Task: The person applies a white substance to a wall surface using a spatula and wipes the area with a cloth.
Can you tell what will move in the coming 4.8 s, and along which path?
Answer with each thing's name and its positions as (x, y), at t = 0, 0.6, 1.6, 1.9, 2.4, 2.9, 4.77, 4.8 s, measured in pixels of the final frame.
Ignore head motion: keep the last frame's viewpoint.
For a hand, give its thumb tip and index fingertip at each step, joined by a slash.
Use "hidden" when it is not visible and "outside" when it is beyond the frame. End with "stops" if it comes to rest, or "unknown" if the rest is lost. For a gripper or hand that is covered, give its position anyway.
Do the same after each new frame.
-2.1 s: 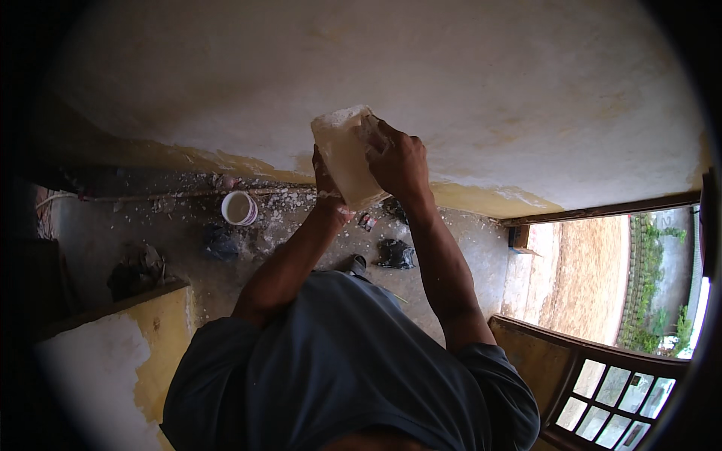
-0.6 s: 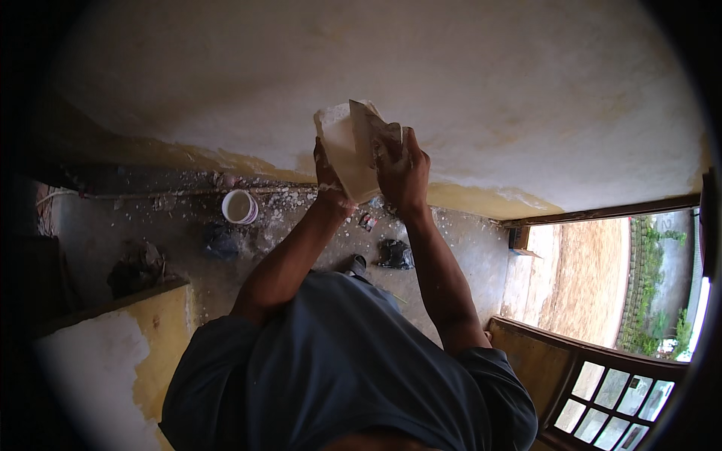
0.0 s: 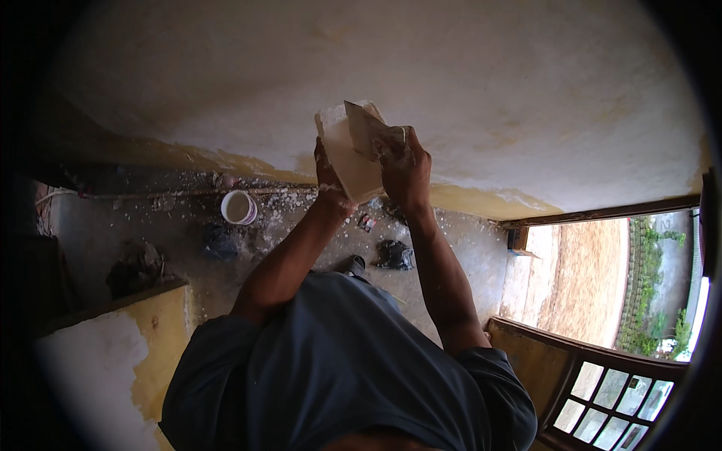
white plastic putty tub: (351, 154) (355, 154) (358, 151) (356, 143) (299, 166) (279, 170) hidden hidden
putty-covered wide spatula: (369, 131) (391, 123) (369, 139) (394, 144) (509, 154) (565, 36) (578, 28) (572, 22)
left hand: (326, 134)/(359, 122) (329, 135)/(361, 124) (336, 129)/(373, 124) (338, 126)/(375, 117) (269, 156)/(297, 140) (246, 168)/(280, 146) unknown
right hand: (388, 146)/(395, 134) (393, 144)/(398, 133) (388, 134)/(390, 121) (403, 139)/(403, 128) (514, 167)/(515, 158) (537, 47)/(556, 38) (566, 33)/(572, 35) (561, 27)/(567, 29)

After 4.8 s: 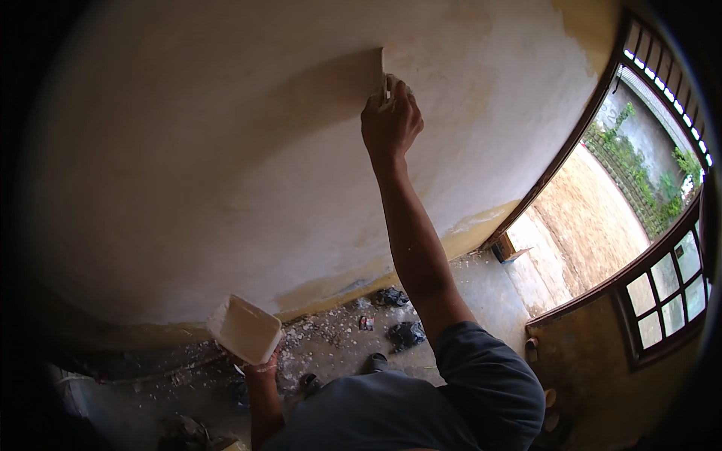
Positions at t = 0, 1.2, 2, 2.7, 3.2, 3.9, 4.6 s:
white plastic putty tub: hidden hidden (255, 319) (256, 321) (278, 297) (295, 284) (265, 306)
putty-covered wide spatula: (384, 73) (466, 91) (416, 83) (404, 73) (289, 285) (322, 264) (424, 218)
right hand: (378, 87)/(385, 82) (468, 90)/(474, 95) (408, 109)/(409, 90) (404, 92)/(408, 86) (290, 274)/(292, 259) (328, 249)/(324, 246) (425, 219)/(426, 217)

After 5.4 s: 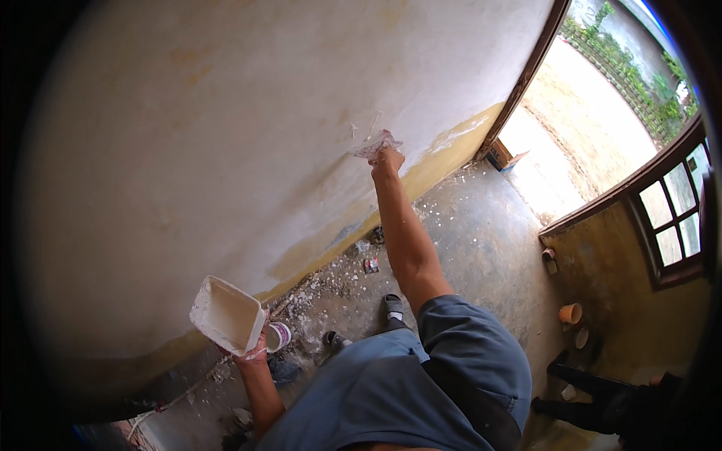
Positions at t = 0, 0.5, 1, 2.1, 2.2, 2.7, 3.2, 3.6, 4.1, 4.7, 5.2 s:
white plastic putty tub: (228, 315) (232, 314) (230, 323) (232, 321) (232, 323) stops
putty-covered wide spatula: (375, 145) (352, 121) (371, 162) (368, 115) (348, 120) (351, 144) (330, 124) (358, 150) (306, 157) (350, 195) (363, 126)
right hand: (382, 140)/(381, 144) (356, 120)/(358, 124) (374, 165)/(375, 159) (372, 117)/(379, 113) (353, 132)/(358, 127) (355, 140)/(358, 140) (317, 152)/(323, 138) (366, 146)/(369, 143) (313, 171)/(314, 155) (353, 194)/(354, 189) (367, 127)/(376, 119)

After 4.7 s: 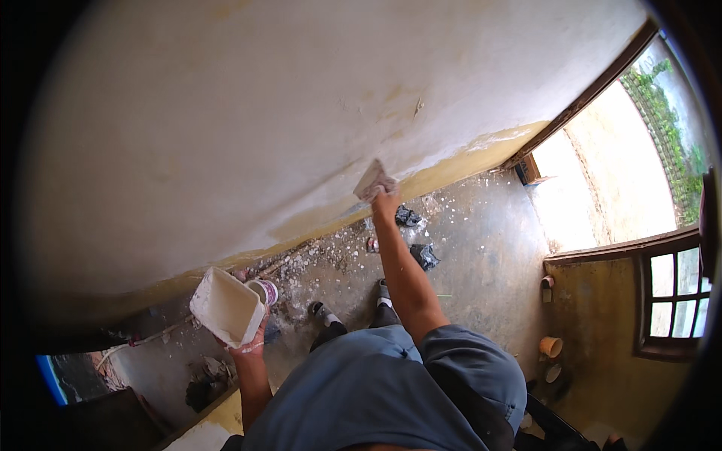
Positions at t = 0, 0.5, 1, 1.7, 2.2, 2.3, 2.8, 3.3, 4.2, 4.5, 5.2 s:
white plastic putty tub: (228, 307) (229, 311) (229, 316) (229, 316) (229, 312) hidden hidden hidden hidden (239, 309) (254, 305)
putty-covered wide spatula: (373, 182) (408, 114) (389, 166) (393, 140) (418, 134) (389, 124) (406, 124) (387, 152) (385, 129) (385, 120) (329, 132)
left hand: (207, 310)/(221, 277) (208, 316)/(223, 285) (208, 323)/(224, 297) (211, 324)/(228, 303) (214, 319)/(231, 301) unknown
right hand: (378, 182)/(379, 176) (413, 116)/(424, 109) (391, 170)/(385, 172) (398, 137)/(405, 134) (404, 140)/(411, 136) (374, 142)/(386, 128) (404, 121)/(421, 114) (383, 166)/(396, 152) (382, 144)/(388, 139) (380, 144)/(380, 141) (332, 156)/(333, 153)

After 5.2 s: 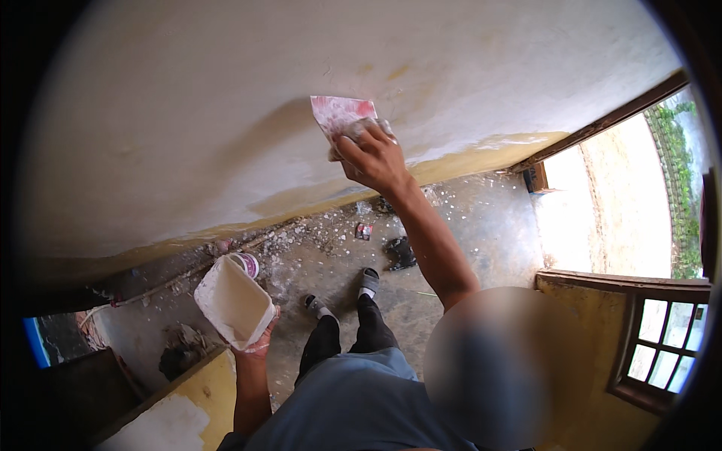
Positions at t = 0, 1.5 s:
putty-covered wide spatula: (343, 116) (460, 76)
right hand: (342, 146)/(343, 144) (454, 90)/(465, 62)

